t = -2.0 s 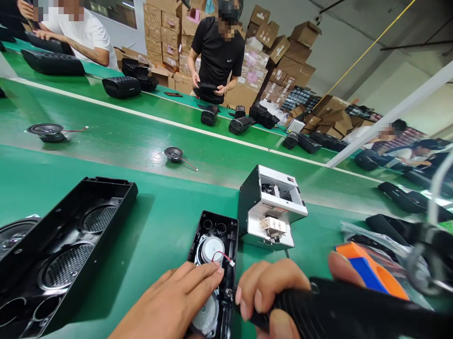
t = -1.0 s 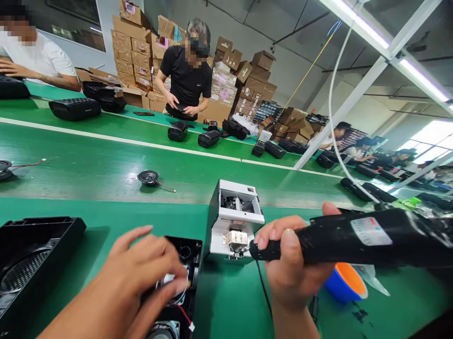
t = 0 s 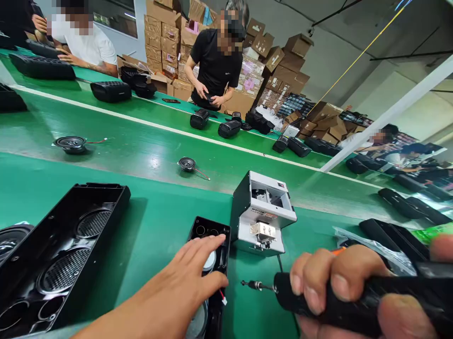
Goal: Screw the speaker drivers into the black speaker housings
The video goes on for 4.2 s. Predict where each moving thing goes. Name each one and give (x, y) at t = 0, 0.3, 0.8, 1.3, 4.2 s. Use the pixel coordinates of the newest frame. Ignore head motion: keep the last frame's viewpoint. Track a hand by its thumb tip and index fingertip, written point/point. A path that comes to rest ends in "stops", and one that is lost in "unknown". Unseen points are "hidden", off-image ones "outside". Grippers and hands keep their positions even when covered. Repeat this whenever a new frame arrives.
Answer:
black electric screwdriver: (380, 274) (361, 284) (312, 254) (305, 251) (370, 233)
black speaker housing with two drivers: (205, 282) (201, 280) (200, 280) (200, 280) (207, 262)
left hand: (199, 335)/(218, 291) (163, 336)/(186, 317) (171, 323)/(181, 323) (163, 333)/(181, 328) (178, 307)/(190, 299)

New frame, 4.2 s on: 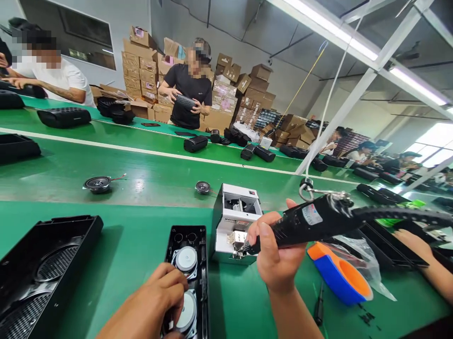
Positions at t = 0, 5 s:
black speaker housing with two drivers: (186, 282) (176, 297)
left hand: outside/(167, 327) (216, 323)/(214, 325)

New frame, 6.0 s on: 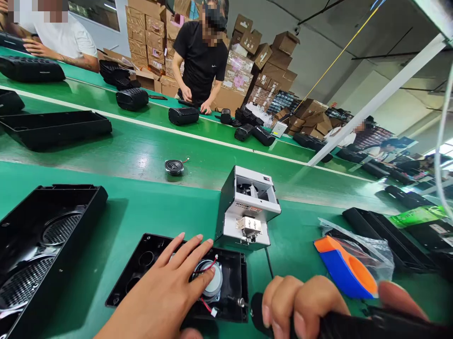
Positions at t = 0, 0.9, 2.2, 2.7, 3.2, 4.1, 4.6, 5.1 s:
black electric screwdriver: (354, 330) (324, 330) (341, 223) (336, 270) (330, 334) (320, 333) (352, 284) (379, 242)
black speaker housing with two drivers: (180, 280) (176, 281) hidden (201, 314) (204, 318) (203, 320) (203, 312) (187, 276)
left hand: (187, 335)/(213, 275) (195, 326)/(214, 279) unknown
right hand: outside/(307, 338) (272, 325)/(254, 322) (283, 211)/(322, 191) unknown

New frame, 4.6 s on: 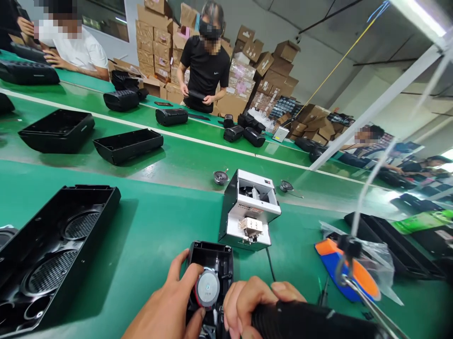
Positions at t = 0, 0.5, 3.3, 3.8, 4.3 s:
black electric screwdriver: (337, 269) (361, 235) (371, 288) (339, 219) (308, 270)
black speaker housing with two drivers: (207, 306) (193, 272) hidden hidden (194, 273)
left hand: (186, 310)/(206, 284) (178, 262)/(187, 248) unknown

